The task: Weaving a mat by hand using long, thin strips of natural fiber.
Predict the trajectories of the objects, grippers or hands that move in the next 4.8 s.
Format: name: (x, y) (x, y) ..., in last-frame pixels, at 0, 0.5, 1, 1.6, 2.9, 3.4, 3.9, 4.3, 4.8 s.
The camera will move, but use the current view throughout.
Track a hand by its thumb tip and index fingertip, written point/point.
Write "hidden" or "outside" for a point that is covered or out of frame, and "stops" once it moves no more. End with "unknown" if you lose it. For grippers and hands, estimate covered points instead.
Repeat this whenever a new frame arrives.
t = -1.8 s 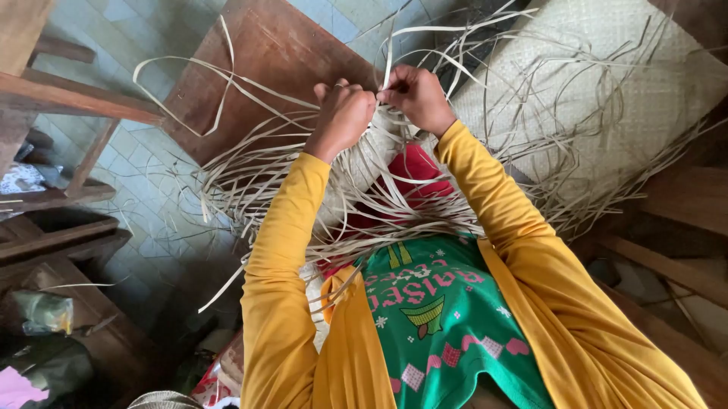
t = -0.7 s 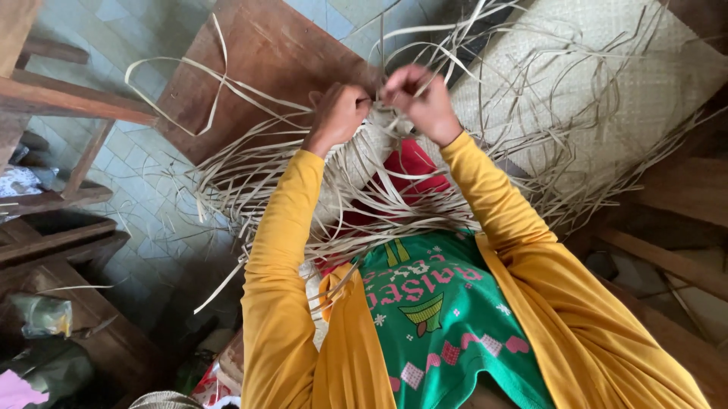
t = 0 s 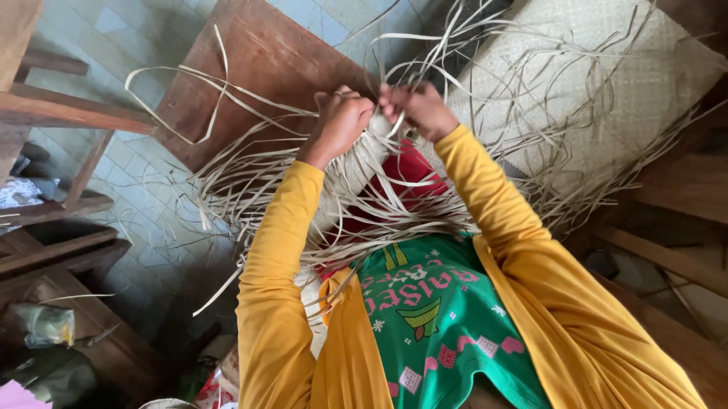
right hand: (379, 89)/(378, 100) (375, 108)/(374, 113) (375, 112)/(379, 104) (371, 102)/(385, 97) (380, 131)/(379, 137) (387, 110)/(388, 113) (393, 108)/(400, 109) (393, 112)/(390, 116) (384, 100)/(389, 100)

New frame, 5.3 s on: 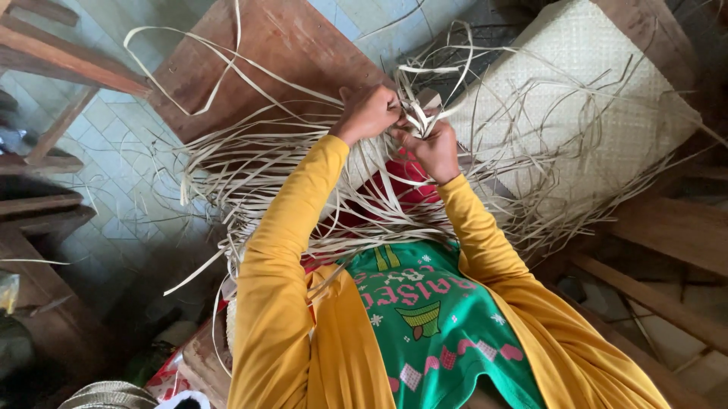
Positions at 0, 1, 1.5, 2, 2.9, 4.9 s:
left hand: (399, 113)/(394, 119) (398, 108)/(394, 116) (400, 109)/(389, 116) (408, 104)/(406, 105) (433, 95)/(446, 88) unknown
right hand: (390, 133)/(395, 122) (401, 123)/(398, 136) (418, 102)/(422, 110) (403, 113)/(401, 124) (438, 100)/(450, 98) (464, 113)/(475, 121)

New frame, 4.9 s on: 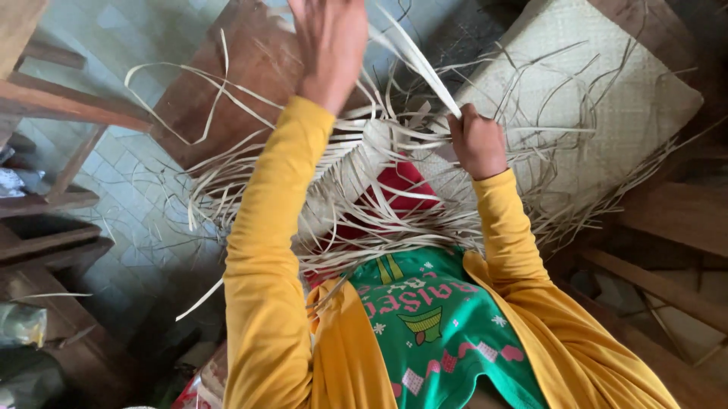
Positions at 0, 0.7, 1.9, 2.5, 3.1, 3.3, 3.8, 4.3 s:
partly woven mat with loose fiber strips: (361, 164) (360, 160) (356, 162) (359, 171) (353, 174) stops
right hand: (450, 117)/(462, 124) (443, 137)/(456, 140) (422, 124)/(429, 117) (381, 129)/(388, 129) (381, 134)/(383, 125) (384, 133)/(385, 125) (386, 135)/(391, 118) (392, 131)/(395, 115)

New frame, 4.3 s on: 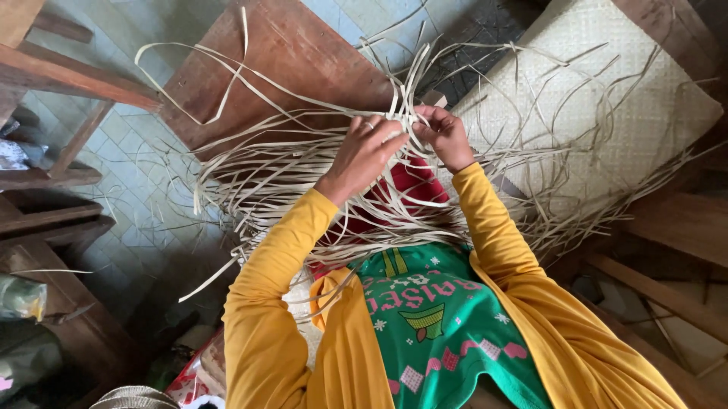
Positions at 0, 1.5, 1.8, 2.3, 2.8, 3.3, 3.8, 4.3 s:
left hand: (395, 143)/(405, 143) (416, 105)/(407, 110) (421, 107)/(406, 110) (413, 112)/(405, 116) (408, 113)/(404, 117) (314, 102)/(332, 81) (402, 116)/(388, 88) (400, 117)/(384, 118)
right hand: (407, 127)/(410, 111) (420, 113)/(411, 104) (416, 116)/(408, 110) (411, 117)/(409, 113) (409, 118)/(408, 115) (416, 114)/(413, 115) (412, 119)/(409, 113) (408, 117)/(409, 111)

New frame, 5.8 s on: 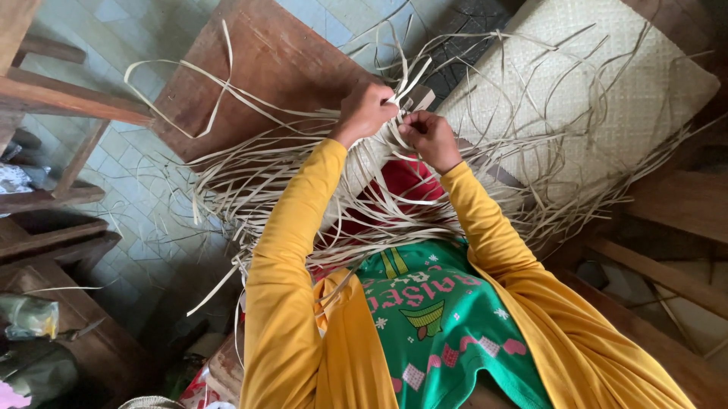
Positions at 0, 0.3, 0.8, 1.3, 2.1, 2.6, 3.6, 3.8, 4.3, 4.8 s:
left hand: (395, 107)/(382, 113) (394, 107)/(384, 113) (394, 110)/(379, 115) (390, 108)/(381, 111) (398, 97)/(375, 99) (393, 96)/(373, 99) (394, 98)/(383, 98) (371, 100)/(370, 101) (373, 108)/(372, 114) (370, 109)/(371, 113)
right hand: (399, 130)/(400, 126) (397, 130)/(399, 126) (437, 44)/(428, 54) (399, 112)/(396, 106) (399, 109)/(395, 109) (402, 111)/(397, 106) (394, 111)/(394, 105) (395, 113)/(395, 106) (404, 112)/(399, 109) (366, 97)/(373, 94)

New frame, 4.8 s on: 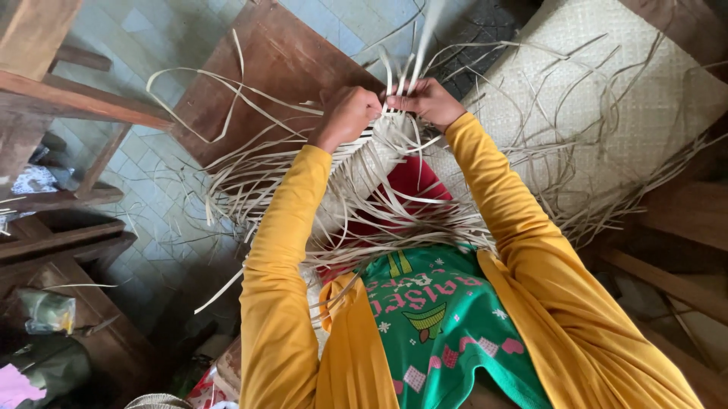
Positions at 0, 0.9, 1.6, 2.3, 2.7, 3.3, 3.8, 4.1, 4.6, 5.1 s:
left hand: (379, 114)/(381, 118) (369, 111)/(370, 122) (370, 114)/(363, 120) (354, 120)/(362, 125) (374, 113)/(371, 121) (377, 111)/(374, 122) (386, 109)/(377, 118) (386, 114)/(371, 118) (387, 114)/(376, 121) (388, 112)/(377, 122)
right hand: (376, 103)/(382, 99) (454, 68)/(473, 54) (371, 124)/(375, 126) (393, 62)/(394, 72) (382, 103)/(390, 108) (380, 133)/(383, 129) (406, 97)/(405, 94) (388, 126)/(388, 126) (401, 90)/(400, 99) (393, 121)/(394, 111)

